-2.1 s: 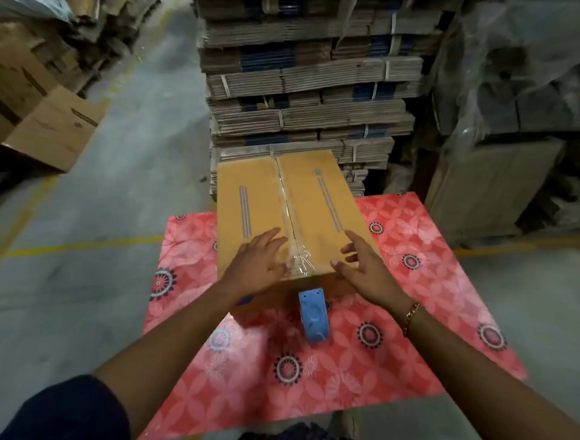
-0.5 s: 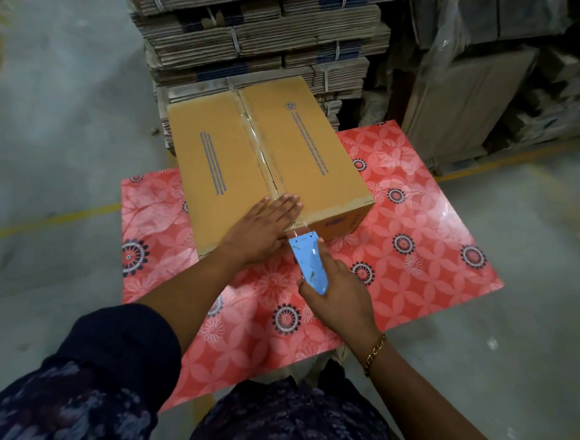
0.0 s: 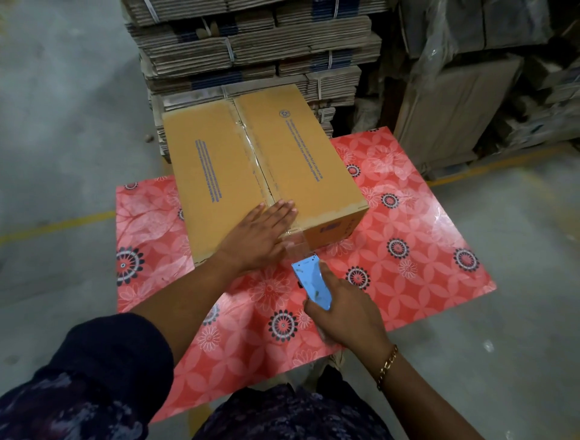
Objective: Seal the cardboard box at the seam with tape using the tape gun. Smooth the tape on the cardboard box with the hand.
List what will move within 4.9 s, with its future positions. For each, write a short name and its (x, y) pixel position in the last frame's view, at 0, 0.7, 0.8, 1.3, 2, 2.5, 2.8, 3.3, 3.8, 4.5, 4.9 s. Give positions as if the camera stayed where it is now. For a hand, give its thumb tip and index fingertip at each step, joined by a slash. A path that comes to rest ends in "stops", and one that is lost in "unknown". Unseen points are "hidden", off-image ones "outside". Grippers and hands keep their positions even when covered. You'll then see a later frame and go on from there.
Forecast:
blue tape gun with tape roll: (314, 285) (305, 309) (307, 309) (307, 298) (313, 298) stops
left hand: (290, 239)/(292, 207) (288, 237)/(292, 207) (287, 239)/(291, 207) (287, 239)/(291, 207) (287, 238)/(292, 206) (297, 252)/(294, 262) (290, 245)/(291, 256) (285, 243)/(288, 255) (285, 240)/(282, 252) (282, 246)/(265, 264) (289, 240)/(261, 207)
right hand: (306, 299)/(321, 256) (309, 329)/(308, 288) (316, 325)/(304, 285) (318, 321)/(304, 293) (303, 244)/(301, 246) (303, 245)/(302, 245) (302, 243)/(301, 244) (299, 239)/(299, 244) (309, 240)/(310, 248) (299, 236)/(296, 195) (293, 241)/(297, 196)

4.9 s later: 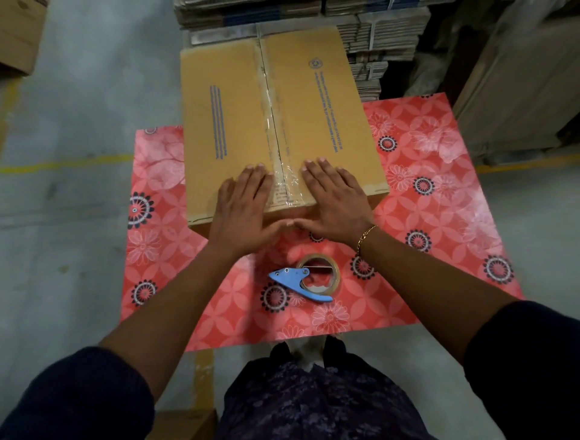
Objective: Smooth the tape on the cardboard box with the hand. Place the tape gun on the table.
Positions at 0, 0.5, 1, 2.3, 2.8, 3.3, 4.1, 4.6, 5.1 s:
left hand: (288, 216)/(266, 174) (287, 217)/(274, 176) (288, 206)/(273, 179) (285, 213)/(271, 178) (290, 214)/(273, 179) (273, 228)/(271, 179) (271, 222)/(270, 178) (254, 226)/(249, 201) (192, 198)/(173, 194)
right hand: (294, 217)/(309, 167) (303, 211)/(308, 172) (296, 209)/(308, 174) (314, 217)/(308, 175) (302, 217)/(309, 176) (302, 223)/(310, 178) (320, 212)/(306, 175) (326, 263)/(342, 249) (386, 182)/(395, 179)

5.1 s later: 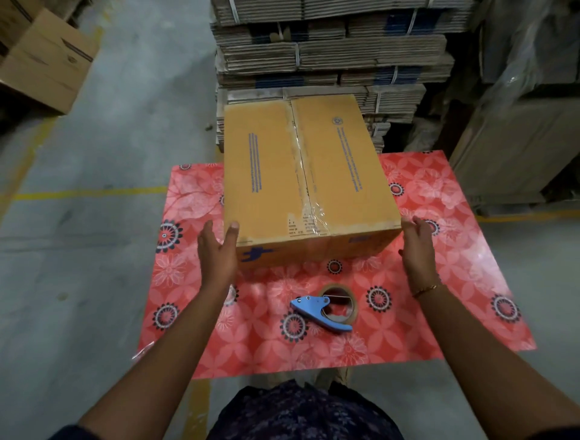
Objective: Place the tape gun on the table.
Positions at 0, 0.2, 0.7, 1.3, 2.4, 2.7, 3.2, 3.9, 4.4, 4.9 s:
brown cardboard box: (306, 179) (306, 180) (261, 186) (258, 190) stops
blue tape gun with tape roll: (328, 308) (328, 308) (328, 308) (328, 310) (296, 231) (270, 201) (279, 193) (290, 193) (306, 198) (305, 207)
left hand: (234, 223)/(213, 220) (247, 222)/(237, 217) (197, 235)/(192, 224) (232, 272)/(228, 261) (283, 217)/(312, 230) (253, 185)/(289, 200) (253, 183)/(286, 194) (268, 186)/(304, 201) (296, 199)/(298, 201) (285, 204)/(282, 200)
right hand: (403, 219)/(408, 218) (381, 211)/(382, 209) (331, 223)/(341, 211) (341, 310)/(353, 308) (329, 199)/(328, 173) (306, 251)/(298, 268) (289, 237)/(285, 260) (306, 265)/(308, 277) (314, 259)/(316, 270) (312, 260)/(316, 271)

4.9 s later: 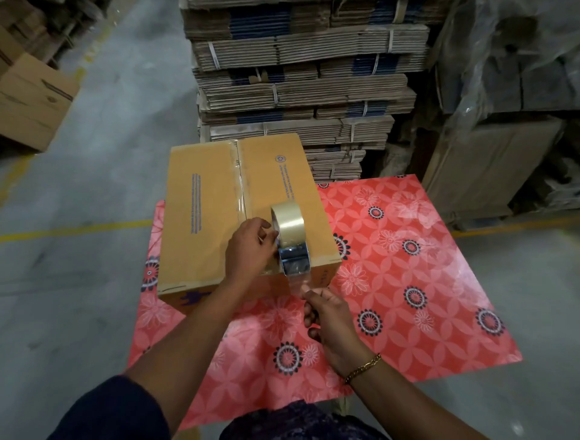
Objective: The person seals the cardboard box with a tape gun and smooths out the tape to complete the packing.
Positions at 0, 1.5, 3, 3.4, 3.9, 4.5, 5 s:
left hand: (272, 235)/(269, 232) (296, 287)/(286, 270) (294, 282)/(291, 284) (297, 278)/(289, 284) (293, 279)/(282, 281) (296, 283)/(287, 278) (292, 271)/(298, 280)
right hand: (301, 290)/(306, 301) (308, 283)/(308, 282) (311, 277)/(311, 284) (310, 278)/(308, 283) (312, 263)/(329, 261) (298, 276)/(303, 286) (303, 273)/(301, 282)

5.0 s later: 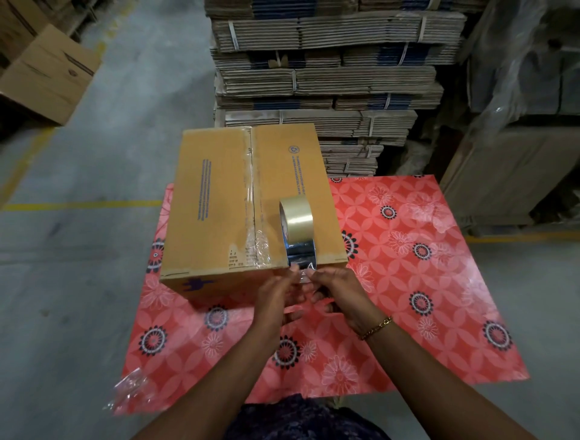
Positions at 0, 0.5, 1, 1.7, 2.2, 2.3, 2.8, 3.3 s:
blue tape gun with tape roll: (298, 232) (298, 232) (298, 232) (321, 238) (419, 252) (424, 255) (417, 253) (417, 248)
left hand: (297, 267)/(301, 276) (304, 274)/(309, 278) (276, 282)/(287, 292) (315, 226)/(331, 235) (408, 249)/(398, 247) (414, 255)/(418, 259) (407, 254)/(408, 254) (408, 241)/(396, 233)
right hand: (307, 270)/(304, 279) (308, 271)/(301, 279) (334, 256)/(327, 281) (322, 232)/(321, 232) (428, 254)/(422, 255) (432, 255)/(429, 258) (425, 259)/(426, 258) (434, 250)/(438, 246)

